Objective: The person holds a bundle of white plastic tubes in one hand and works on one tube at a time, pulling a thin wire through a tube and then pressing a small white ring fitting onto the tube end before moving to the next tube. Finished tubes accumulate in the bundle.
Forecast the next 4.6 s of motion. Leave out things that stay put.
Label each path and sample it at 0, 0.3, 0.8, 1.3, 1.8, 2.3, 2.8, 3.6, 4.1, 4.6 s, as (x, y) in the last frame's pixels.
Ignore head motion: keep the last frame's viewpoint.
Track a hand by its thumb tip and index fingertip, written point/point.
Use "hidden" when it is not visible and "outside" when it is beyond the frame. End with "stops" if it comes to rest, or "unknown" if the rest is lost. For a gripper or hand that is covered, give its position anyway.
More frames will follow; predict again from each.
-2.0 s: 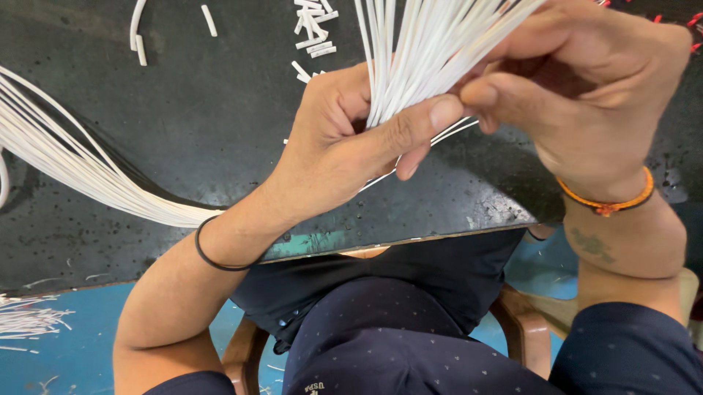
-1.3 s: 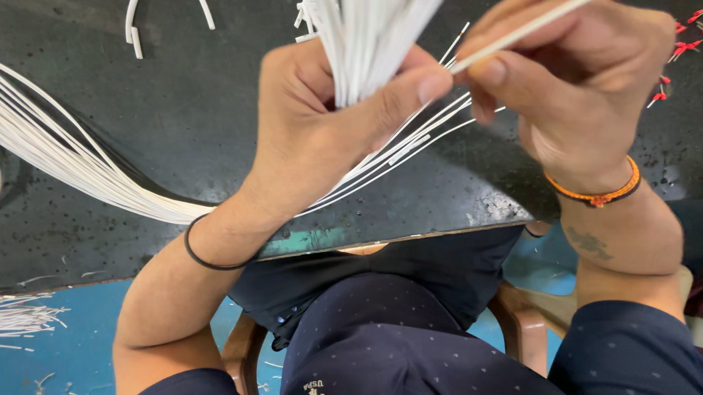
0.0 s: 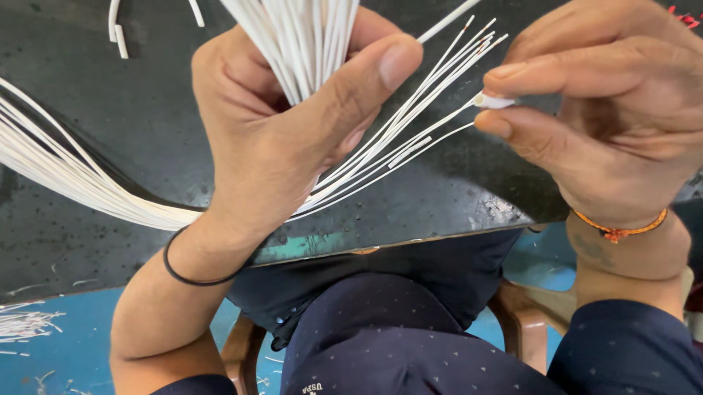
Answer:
bundle of white wires: (305, 49) (302, 52) (282, 59) (281, 54) (279, 53) (274, 51) (272, 52) (348, 58) (356, 51) (297, 105)
single white wire: (448, 20) (502, 35) (532, 92) (527, 91) (525, 82) (522, 83) (514, 81) (558, 80) (560, 80) (509, 179)
short white sleeve fitting: (493, 101) (536, 73) (618, 38) (629, 30) (635, 55) (643, 72) (618, 80) (536, 82) (465, 86) hidden
left hand: (392, 51)/(392, 66) (394, 76)/(389, 79) (380, 113)/(368, 123) (381, 111)/(367, 121) (380, 102)/(370, 113) (378, 97)/(368, 112) (384, 86)/(363, 101) (424, 90)/(419, 104) (419, 92)/(423, 100) (334, 46)/(351, 88)
right hand: (486, 119)/(512, 83) (535, 77)/(562, 54) (607, 65)/(599, 58) (612, 66)/(608, 55) (605, 72)/(607, 57) (599, 77)/(603, 63) (604, 83)/(605, 66) (554, 95)/(559, 75) (528, 103)/(532, 73) (586, 92)/(561, 83)

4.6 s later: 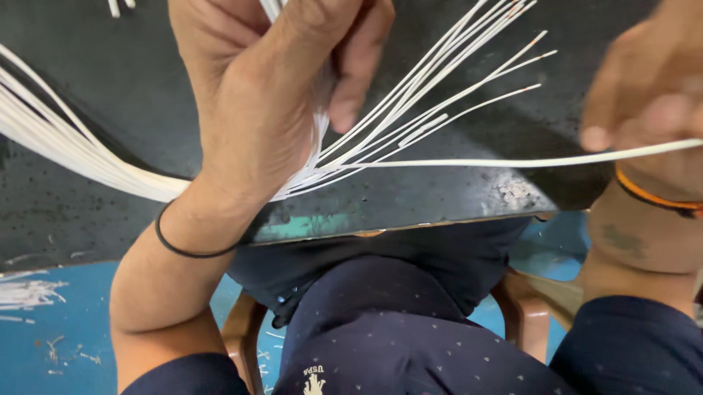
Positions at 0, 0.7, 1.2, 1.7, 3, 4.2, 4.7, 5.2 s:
bundle of white wires: (302, 71) (296, 123) (304, 123) (376, 15) (343, 25) (313, 18) (293, 19) (309, 25)
single white wire: (527, 163) (500, 219) (508, 157) hidden hidden hidden hidden hidden
single white wire: hidden hidden hidden hidden hidden outside outside (540, 13)
short white sleeve fitting: hidden hidden hidden hidden hidden (565, 58) (576, 101) (672, 12)
left hand: (345, 2)/(362, 54) outside/(253, 70) outside/(276, 55) (424, 11)/(450, 68) (454, 39)/(447, 49) (417, 30)/(414, 42) (404, 30)/(393, 53) (420, 67)/(406, 75)
right hand: (623, 68)/(595, 58) (689, 214)/(644, 234) (619, 187)/(587, 196) (615, 1)/(596, 3) (481, 44)/(485, 9) (544, 68)/(577, 35) (544, 114)/(616, 57) (580, 98)/(638, 55)

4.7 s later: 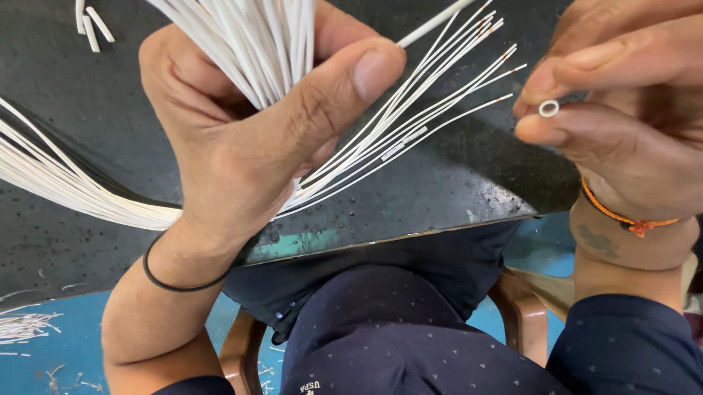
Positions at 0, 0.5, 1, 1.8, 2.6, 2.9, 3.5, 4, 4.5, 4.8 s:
bundle of white wires: (264, 53) (280, 56) (315, 69) (320, 67) (331, 61) (268, 50) (284, 116) (385, 55) (408, 60) (409, 65)
single white wire: (434, 22) (500, 34) (534, 78) (531, 78) (553, 78) (499, 205) (487, 254) hidden hidden hidden
short white sleeve fitting: (548, 109) (630, 22) (654, 22) (590, 63) (463, 97) (378, 200) hidden hidden hidden hidden
left hand: (371, 56)/(364, 77) (391, 89)/(379, 97) (410, 122)/(402, 117) (411, 117)/(405, 109) (415, 106)/(410, 115) (338, 50)/(354, 84) (310, 20)/(340, 100) (430, 92)/(451, 85) (457, 103)/(461, 117) (461, 110)/(458, 124)
right hand: (519, 122)/(581, 67) (552, 105)/(603, 63) (559, 104)/(602, 74) (567, 114)/(591, 103) (543, 125)/(555, 129) (592, 175)/(597, 174) (639, 205)/(635, 199) (546, 68)/(557, 41) (498, 61)/(513, 37) (487, 70)/(508, 30)

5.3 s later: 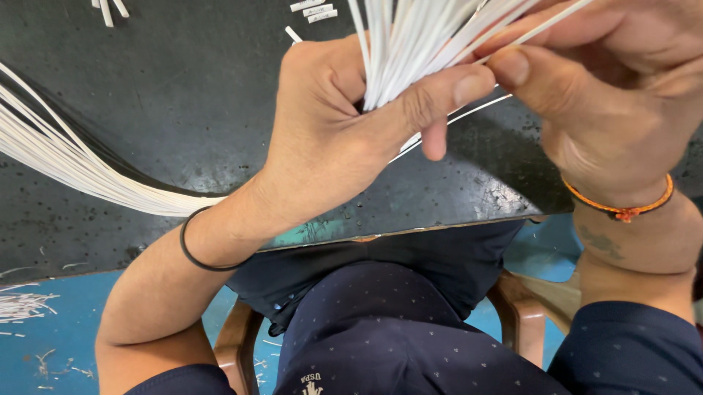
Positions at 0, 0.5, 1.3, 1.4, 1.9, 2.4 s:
bundle of white wires: (412, 49) (340, 38) (355, 35) (352, 35) (358, 44) (323, 33)
single white wire: (538, 30) (505, 14) (512, 7) (507, 7) (515, 17) outside
left hand: (466, 79)/(468, 93) (440, 48)/(433, 57) (457, 33)/(443, 45) (459, 34)/(442, 45) (460, 54)/(450, 55) (440, 45)/(437, 36)
right hand: (505, 58)/(516, 50) (595, 12)/(577, 1) (387, 63)/(398, 39) (387, 61)/(402, 36) (387, 68)/(391, 50) (484, 33)/(508, 5)

